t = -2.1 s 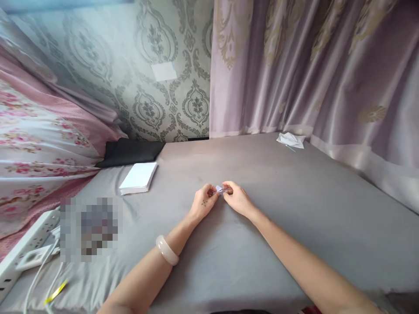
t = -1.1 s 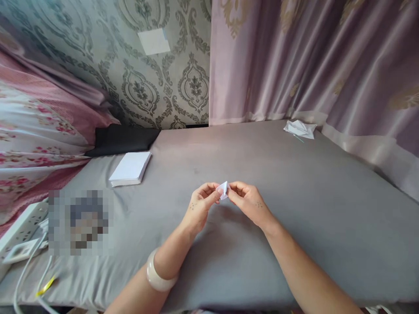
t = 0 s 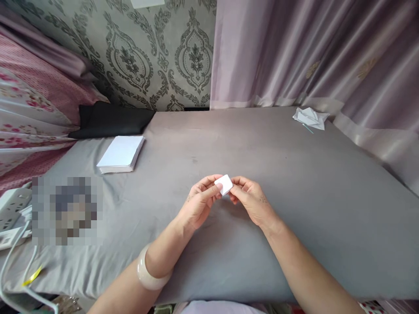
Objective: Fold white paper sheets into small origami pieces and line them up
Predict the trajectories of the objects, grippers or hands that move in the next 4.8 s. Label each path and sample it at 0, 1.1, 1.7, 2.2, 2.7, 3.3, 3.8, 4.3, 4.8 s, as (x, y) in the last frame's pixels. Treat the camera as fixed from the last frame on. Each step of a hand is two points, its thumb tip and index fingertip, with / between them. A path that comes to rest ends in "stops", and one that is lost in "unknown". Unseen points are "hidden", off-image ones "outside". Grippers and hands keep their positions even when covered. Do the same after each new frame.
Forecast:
left hand: (224, 185)/(224, 178) (232, 193)/(230, 187) (223, 184)/(225, 185) (218, 188)/(224, 186) (216, 189)/(221, 191) (208, 187)/(217, 187) (213, 190)/(215, 194) (214, 193)/(215, 195) (218, 196)/(215, 197)
right hand: (226, 183)/(226, 187) (231, 186)/(231, 189) (226, 187)/(224, 181) (226, 188)/(221, 187) (229, 188)/(226, 189) (238, 189)/(228, 190) (234, 192)/(223, 194) (229, 193)/(231, 200) (225, 196)/(226, 199)

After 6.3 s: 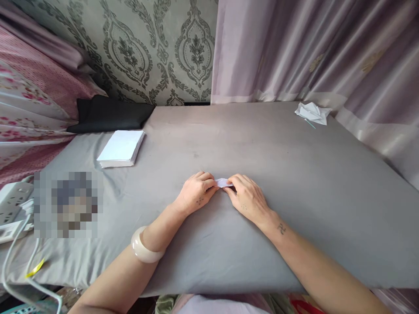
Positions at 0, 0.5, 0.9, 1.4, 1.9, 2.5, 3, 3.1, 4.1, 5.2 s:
left hand: (218, 186)/(217, 188) (218, 186)/(217, 183) (218, 185)/(218, 187) (207, 177)/(212, 167) (214, 172)/(213, 169) (222, 173)/(224, 175) (221, 176)/(224, 176) (223, 175)/(224, 175) (223, 178)/(223, 178) (223, 174)/(224, 178)
right hand: (226, 188)/(227, 187) (226, 188)/(223, 187) (226, 187)/(223, 186) (221, 194)/(223, 184) (227, 172)/(225, 174) (225, 175)/(222, 176) (225, 176)/(221, 177) (225, 175)/(221, 176) (225, 179)/(222, 178) (236, 175)/(232, 175)

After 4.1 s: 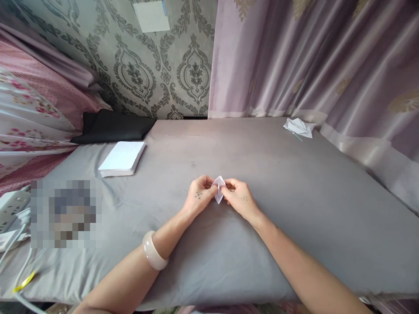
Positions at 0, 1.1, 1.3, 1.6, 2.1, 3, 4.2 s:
right hand: (220, 187)/(218, 186) (230, 182)/(226, 182) (228, 184)/(227, 189) (230, 184)/(227, 191) (230, 183)/(231, 192) (225, 182)/(225, 192) (219, 199)/(218, 194)

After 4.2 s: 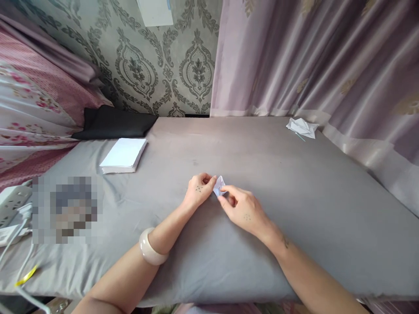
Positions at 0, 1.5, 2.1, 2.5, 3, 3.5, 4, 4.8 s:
small white origami boat: (219, 186) (274, 147) (274, 147) (275, 147) (231, 182) (221, 181) (225, 184) (220, 186)
left hand: (217, 177)/(215, 184) (215, 177)/(212, 184) (215, 178)/(212, 186) (216, 178)/(212, 185) (230, 180)/(225, 172) (218, 179)/(217, 178) (218, 184)/(222, 181) (219, 179)/(217, 180)
right hand: (222, 197)/(220, 192) (282, 165)/(280, 161) (284, 160)/(283, 151) (280, 156)/(275, 151) (244, 189)/(237, 193) (230, 182)/(227, 181) (233, 183)/(226, 188) (230, 193)/(225, 197)

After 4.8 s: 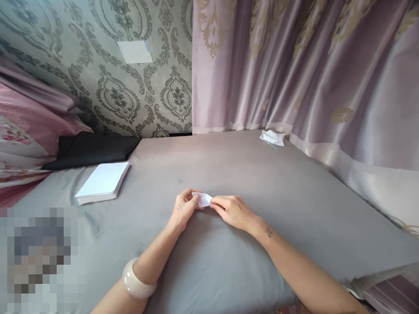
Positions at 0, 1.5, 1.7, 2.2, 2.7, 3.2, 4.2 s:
small white origami boat: (204, 200) (250, 154) stops
white paper sheet: (103, 180) (103, 180) (103, 180) (103, 180) (107, 175) (102, 178) (206, 197)
left hand: (202, 194)/(201, 194) (201, 190)/(198, 196) (200, 191)/(198, 197) (103, 183)/(106, 179) (113, 186)/(109, 181) (109, 182)/(105, 181) (205, 202)/(205, 204)
right hand: (214, 205)/(209, 211) (257, 162)/(257, 158) (245, 175)/(243, 170) (216, 200)/(213, 198) (215, 200)/(213, 198) (215, 200)/(213, 198) (222, 202)/(210, 188)

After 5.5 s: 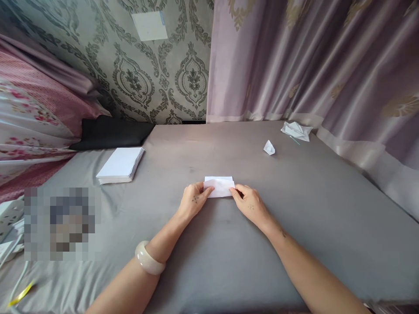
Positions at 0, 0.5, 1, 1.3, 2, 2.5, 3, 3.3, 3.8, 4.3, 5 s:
left hand: (213, 188)/(207, 197) (203, 195)/(217, 190) (209, 197)/(213, 197) (210, 186)/(206, 195) (208, 186)/(204, 194) (208, 185)/(204, 194) (208, 185)/(204, 189) (209, 194)/(217, 193) (212, 207)/(214, 195) (210, 199)/(208, 201) (211, 197)/(214, 199)
right hand: (232, 190)/(234, 199) (241, 195)/(229, 195) (233, 200)/(225, 198) (230, 187)/(232, 200) (230, 187)/(235, 197) (230, 186)/(235, 197) (230, 187)/(234, 191) (231, 190)/(222, 190) (218, 208)/(216, 193) (234, 198)/(231, 200) (226, 181)/(229, 181)

